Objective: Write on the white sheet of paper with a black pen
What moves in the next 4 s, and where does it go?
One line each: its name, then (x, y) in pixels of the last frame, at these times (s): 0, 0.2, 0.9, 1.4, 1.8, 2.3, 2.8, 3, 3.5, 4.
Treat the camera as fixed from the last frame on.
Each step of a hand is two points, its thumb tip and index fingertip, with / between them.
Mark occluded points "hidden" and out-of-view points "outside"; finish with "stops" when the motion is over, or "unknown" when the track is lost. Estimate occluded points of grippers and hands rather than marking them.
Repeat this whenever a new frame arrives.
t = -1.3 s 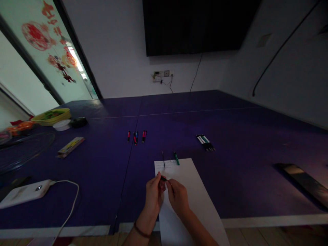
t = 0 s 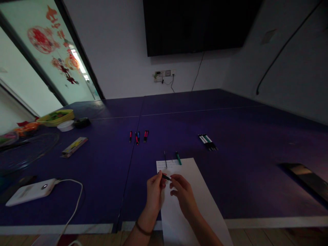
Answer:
black pen grip tube: (169, 178) (168, 180) (168, 182) (175, 183) (173, 181) (183, 158) (183, 159) (184, 158) (182, 160) (182, 160)
small dark pen tip piece: (163, 176) (166, 176) (166, 179) (155, 168) (171, 178) hidden hidden hidden hidden (185, 160)
left hand: (163, 172)/(167, 178) (165, 173)/(170, 177) (166, 174)/(169, 177) (152, 161)/(155, 164) (172, 174)/(175, 177) (164, 175)/(167, 176) (164, 176)/(166, 178) stops
right hand: (171, 179)/(170, 179) (168, 180)/(167, 183) (168, 182)/(169, 189) (176, 188)/(176, 191) (172, 184)/(174, 188) (184, 161)/(185, 162) (184, 161)/(184, 162) (185, 159)/(186, 161) (188, 158)/(187, 159) (187, 158)/(185, 158)

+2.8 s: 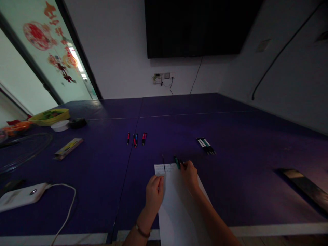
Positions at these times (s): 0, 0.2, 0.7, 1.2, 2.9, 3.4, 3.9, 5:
left hand: (162, 180)/(165, 183) (162, 180)/(164, 183) (162, 180)/(165, 183) (162, 181)/(165, 184) (167, 184)/(167, 180) (165, 186)/(166, 180) (163, 183)/(165, 178) (163, 171)/(166, 169)

